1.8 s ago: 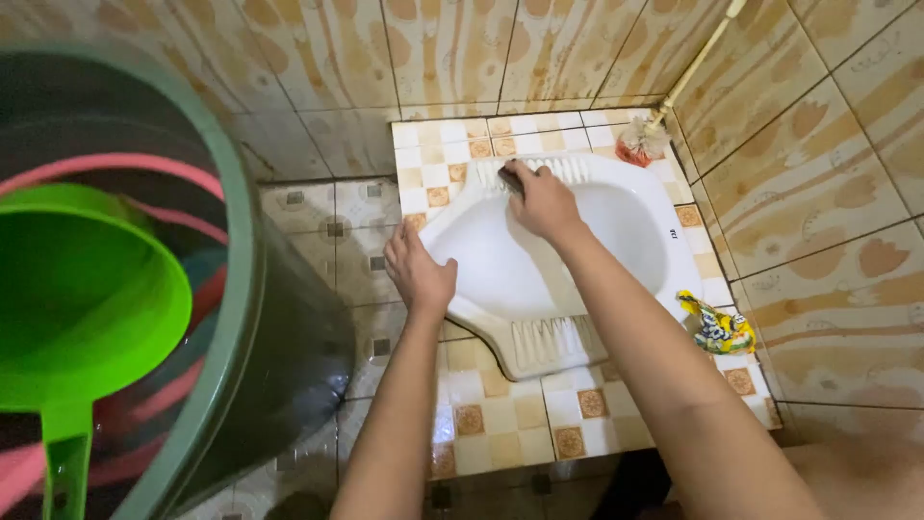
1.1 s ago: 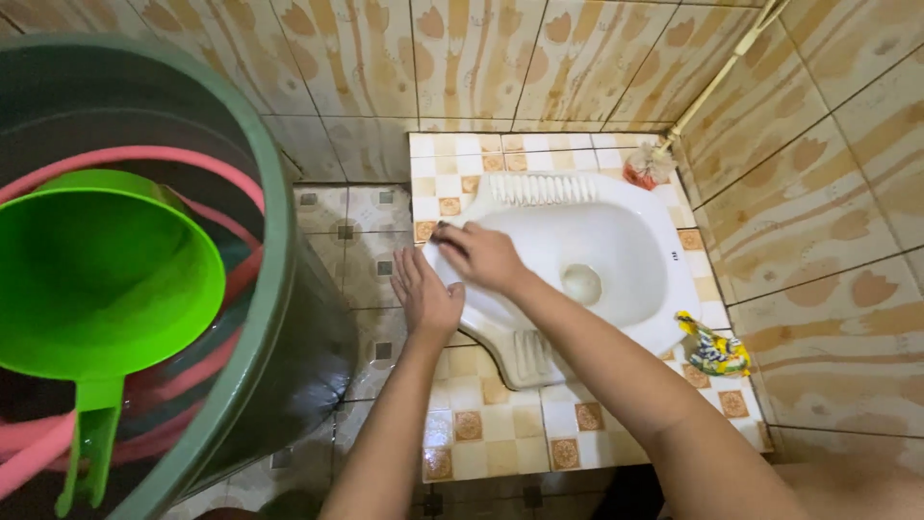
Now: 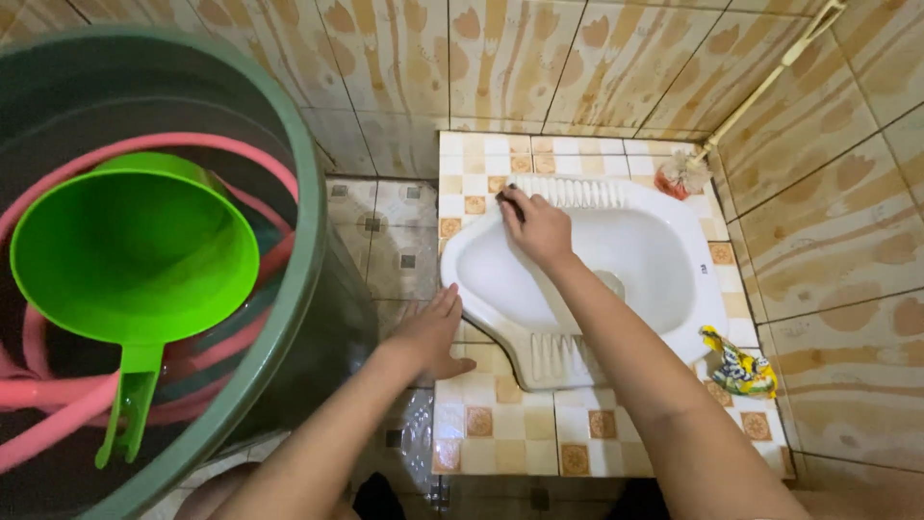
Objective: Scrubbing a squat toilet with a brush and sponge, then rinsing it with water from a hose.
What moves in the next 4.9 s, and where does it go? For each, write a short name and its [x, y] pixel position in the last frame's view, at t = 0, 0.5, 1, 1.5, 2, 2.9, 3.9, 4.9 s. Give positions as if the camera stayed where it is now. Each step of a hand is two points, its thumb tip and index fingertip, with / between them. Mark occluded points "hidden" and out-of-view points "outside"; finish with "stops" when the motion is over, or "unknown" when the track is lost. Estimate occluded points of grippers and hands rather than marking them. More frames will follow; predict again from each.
small dark scrub brush: [511, 202] [500, 220] [471, 245] [469, 240] [494, 209] [477, 286] [610, 358] [648, 360]
left hand: [475, 368]/[458, 300] [467, 370]/[456, 295] [474, 375]/[456, 296] [477, 374]/[457, 296] [476, 363]/[455, 297] [423, 313]/[440, 269] [469, 328]/[480, 302] [501, 347]/[507, 315]
right hand: [504, 208]/[504, 197] [492, 225]/[494, 211] [461, 254]/[458, 240] [461, 251]/[464, 240] [487, 214]/[485, 202] [470, 291]/[468, 275] [595, 354]/[608, 344] [635, 354]/[648, 344]

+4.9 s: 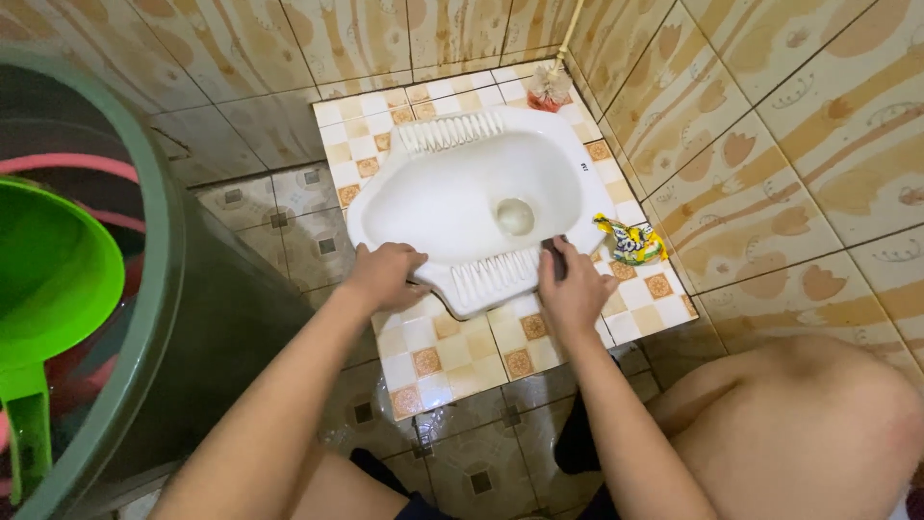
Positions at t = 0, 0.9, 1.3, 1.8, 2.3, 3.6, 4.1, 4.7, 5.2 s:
small dark scrub brush: [554, 257] [539, 259] [524, 270] [383, 309] [412, 335] [494, 332] [501, 334] [498, 341] [536, 317]
left hand: [427, 290]/[426, 261] [422, 280]/[421, 264] [399, 290]/[417, 267] [358, 284]/[374, 247] [366, 293]/[382, 254] [408, 292]/[419, 268] [453, 295]/[459, 270] [480, 319]/[486, 265] [495, 312]/[505, 263]
right hand: [542, 255]/[552, 244] [529, 256]/[538, 244] [509, 269]/[516, 254] [371, 328]/[370, 310] [411, 354]/[401, 336] [490, 348]/[487, 326] [492, 341]/[489, 324] [488, 351]/[489, 334] [524, 321]/[528, 307]

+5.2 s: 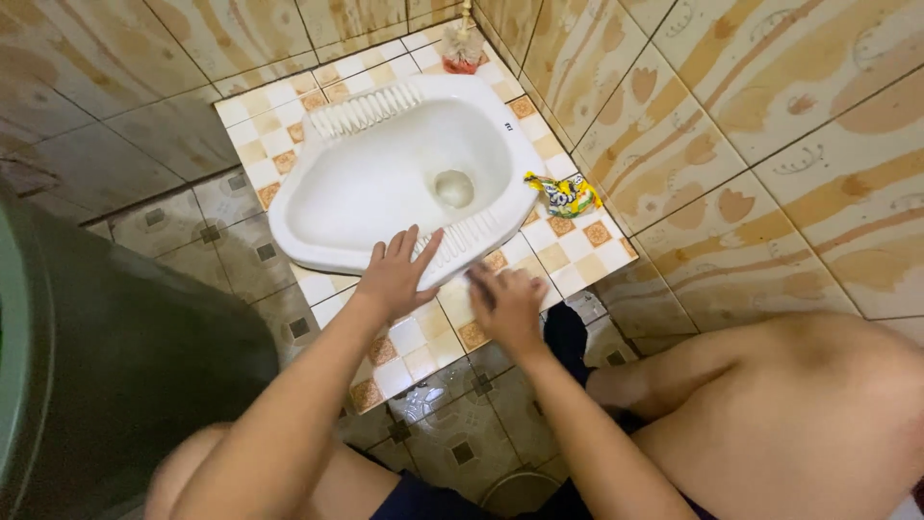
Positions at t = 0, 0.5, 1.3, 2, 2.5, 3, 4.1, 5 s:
small dark scrub brush: [481, 285] [516, 251] [535, 257] [494, 274] [523, 259] [500, 267] [567, 231] [543, 251]
left hand: [437, 288]/[440, 236] [446, 280]/[442, 230] [401, 296]/[409, 263] [440, 286]/[448, 253] [449, 298]/[451, 235] [443, 282]/[466, 266] stops
right hand: [470, 291]/[472, 276] [507, 258]/[511, 241] [526, 265]/[529, 254] [492, 292]/[478, 275] [522, 272]/[513, 267] [482, 282]/[485, 261] [558, 246]/[559, 231] [535, 263]/[533, 248]

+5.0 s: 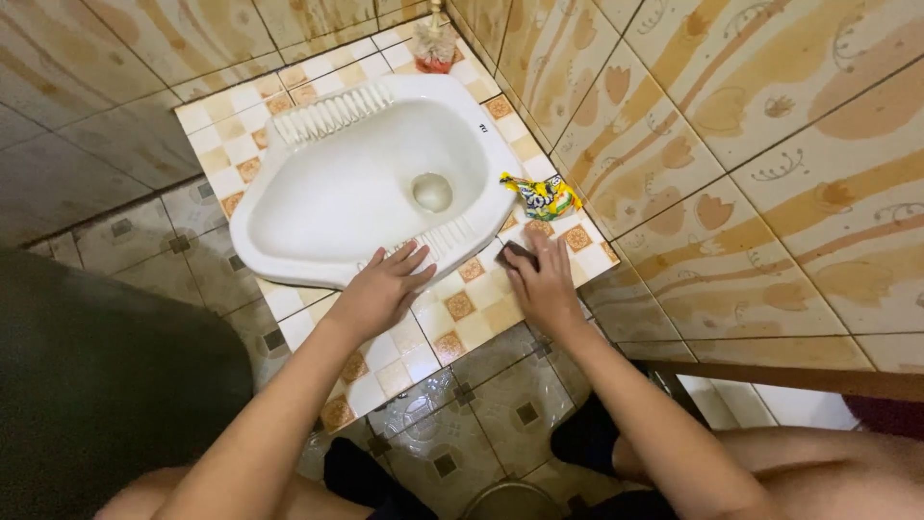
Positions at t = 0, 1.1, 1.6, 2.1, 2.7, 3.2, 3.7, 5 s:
small dark scrub brush: [518, 259] [482, 292] [502, 269] [479, 277] [414, 332] [366, 354] [321, 387] [544, 244]
left hand: [412, 295]/[435, 271] [409, 295]/[432, 271] [397, 299]/[417, 273] [395, 301]/[412, 269] [383, 297]/[404, 263] [362, 281]/[388, 264] [361, 292]/[370, 275] [457, 262]/[469, 228]
right hand: [509, 272]/[508, 255] [488, 270]/[482, 255] [468, 274]/[478, 253] [473, 294]/[479, 257] [414, 347]/[402, 327] [361, 370]/[353, 360] [304, 406]/[310, 401] [530, 256]/[528, 250]

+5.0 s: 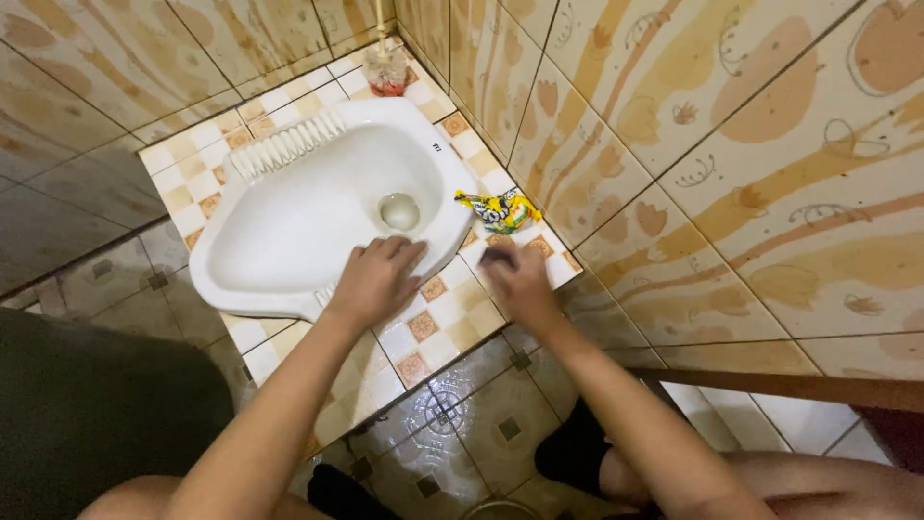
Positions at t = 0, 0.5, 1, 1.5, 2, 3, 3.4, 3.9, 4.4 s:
small dark scrub brush: [498, 259] [541, 251] [533, 249] [507, 252] [439, 280] [390, 295] [380, 309] stops
crumpled yellow soap packet: [501, 211] [515, 214] [432, 290] [349, 324] [352, 302] [330, 386] [332, 409] stops
left hand: [414, 282]/[424, 248] [488, 229]/[500, 201] [424, 301]/[427, 283] [366, 332]/[351, 310] [358, 294]/[348, 275] [385, 342]/[375, 361] [384, 352]/[367, 387] [377, 332]/[360, 376] [375, 346]/[372, 385]
right hand: [485, 271]/[482, 266] [531, 264]/[531, 258] [519, 263]/[518, 256] [497, 260]/[499, 252] [448, 260]/[422, 258] [401, 267]/[383, 267] [387, 285]/[368, 286] [382, 288]/[364, 289] [389, 293]/[378, 294]

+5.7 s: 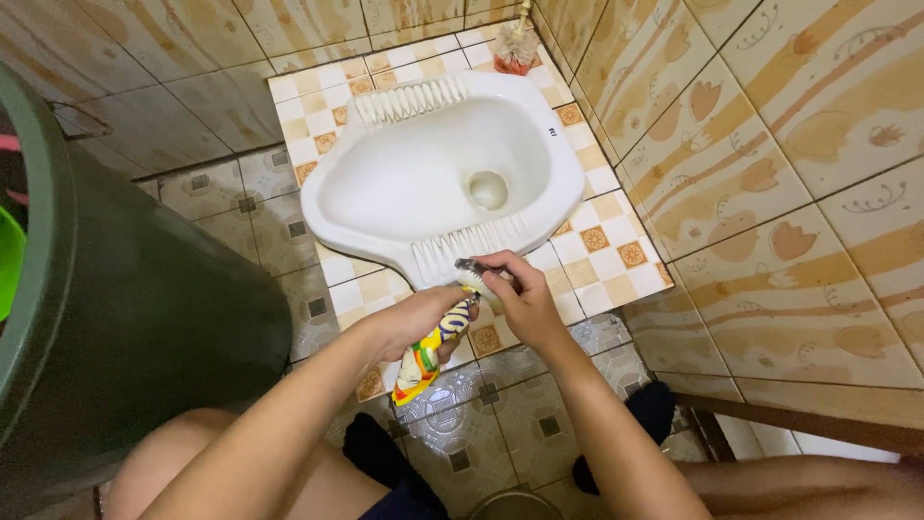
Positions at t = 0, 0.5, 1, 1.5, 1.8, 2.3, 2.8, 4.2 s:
small dark scrub brush: [479, 276] [545, 277] [506, 307] [481, 324] [617, 256] [605, 274] [567, 279] [469, 318]
crumpled yellow soap packet: [433, 348] [403, 335] [413, 301] [406, 315] [415, 317] [405, 298] [342, 261] [292, 297]
left hand: [476, 293]/[472, 325] [437, 303]/[431, 302] [417, 321]/[409, 298] [424, 324]/[406, 296] [427, 327]/[411, 304] [416, 315]/[399, 299] [351, 248]/[332, 233] [299, 294]/[285, 286]
right hand: [485, 273]/[473, 263] [554, 256]/[530, 254] [496, 303]/[491, 301] [466, 340]/[468, 311] [605, 271]/[610, 252] [594, 285]/[593, 264] [556, 278]/[575, 272] [440, 322]/[442, 323]

